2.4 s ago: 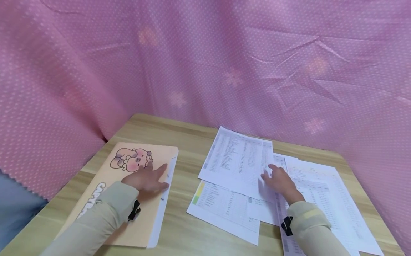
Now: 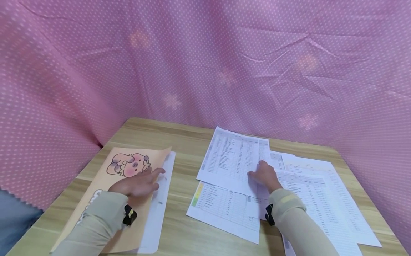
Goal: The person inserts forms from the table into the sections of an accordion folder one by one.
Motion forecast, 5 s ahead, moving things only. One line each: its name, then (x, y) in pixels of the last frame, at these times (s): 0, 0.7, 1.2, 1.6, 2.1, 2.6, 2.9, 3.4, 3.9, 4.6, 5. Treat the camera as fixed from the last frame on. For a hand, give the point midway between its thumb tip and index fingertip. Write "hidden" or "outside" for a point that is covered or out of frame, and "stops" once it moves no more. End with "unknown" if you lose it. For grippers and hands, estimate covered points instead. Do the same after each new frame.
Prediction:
peach cartoon accordion folder: (123, 195) (124, 194) (124, 194) (122, 192) (122, 193) (122, 193) (123, 192) (133, 186) (139, 182) stops
white printed form: (234, 162) (231, 161) (231, 160) (230, 160) (230, 159) (236, 162) (239, 160) (239, 153) (227, 159) (204, 177) (196, 176)
left hand: (159, 178) (153, 167) (150, 166) (151, 165) (151, 168) (152, 167) (152, 163) (157, 158) (163, 156) stops
right hand: (251, 168) (253, 164) (253, 163) (253, 162) (254, 161) (259, 164) (261, 162) (264, 158) (252, 164) (230, 173) (221, 173)

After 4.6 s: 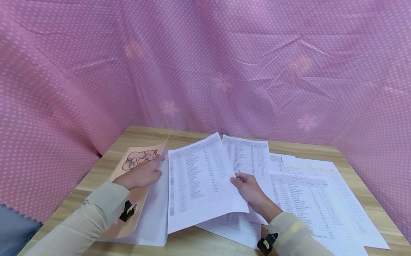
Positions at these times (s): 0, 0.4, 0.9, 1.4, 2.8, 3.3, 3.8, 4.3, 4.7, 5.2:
white printed form: (202, 182) (193, 181) (186, 182) (180, 180) (161, 184) (158, 185) (158, 186) (157, 185) (154, 185) (152, 186)
right hand: (226, 177) (217, 178) (209, 180) (204, 179) (179, 183) (175, 183) (175, 185) (175, 184) (170, 185) (163, 184)

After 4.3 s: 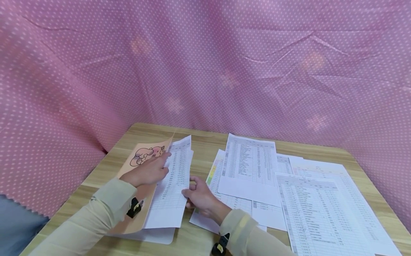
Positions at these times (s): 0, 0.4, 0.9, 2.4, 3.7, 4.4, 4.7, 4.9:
right hand: (180, 184) (175, 184) (168, 183) (207, 173) (320, 202) (353, 228) (350, 234) (351, 236)

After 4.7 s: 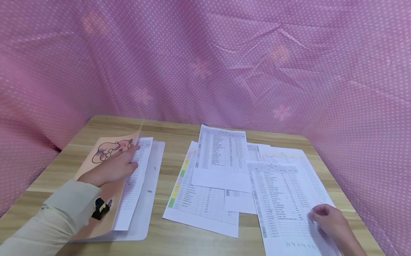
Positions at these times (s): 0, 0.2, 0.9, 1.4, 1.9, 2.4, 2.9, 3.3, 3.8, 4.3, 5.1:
white printed form with handwriting: (286, 204) (286, 204) (286, 204) (287, 203) (290, 197) (291, 186) (294, 176) (283, 173) (267, 172) (247, 175) (216, 181)
right hand: (307, 212) (308, 214) (308, 213) (308, 214) (316, 202) (318, 194) (319, 187) (307, 184) (291, 180) (271, 178) (241, 178)

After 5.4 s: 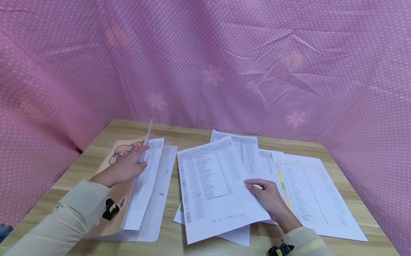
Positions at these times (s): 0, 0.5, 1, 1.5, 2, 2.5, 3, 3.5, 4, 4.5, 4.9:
white printed form with handwriting: (217, 186) (207, 186) (210, 184) (207, 184) (196, 182) (192, 181) (187, 180) (183, 179) (176, 179) (167, 181) (170, 178)
right hand: (242, 183) (233, 181) (236, 180) (232, 179) (222, 176) (217, 176) (212, 175) (207, 174) (198, 174) (190, 175) (192, 175)

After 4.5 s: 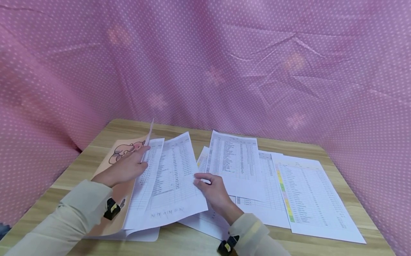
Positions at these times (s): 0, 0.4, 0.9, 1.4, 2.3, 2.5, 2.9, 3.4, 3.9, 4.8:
white printed form with handwriting: (168, 182) (170, 180) (163, 182) (161, 184) (157, 185) (157, 184) (155, 184) (156, 182) (154, 183) (152, 184)
right hand: (191, 177) (192, 177) (183, 178) (179, 185) (168, 188) (166, 188) (161, 188) (158, 189) (154, 191) (148, 192)

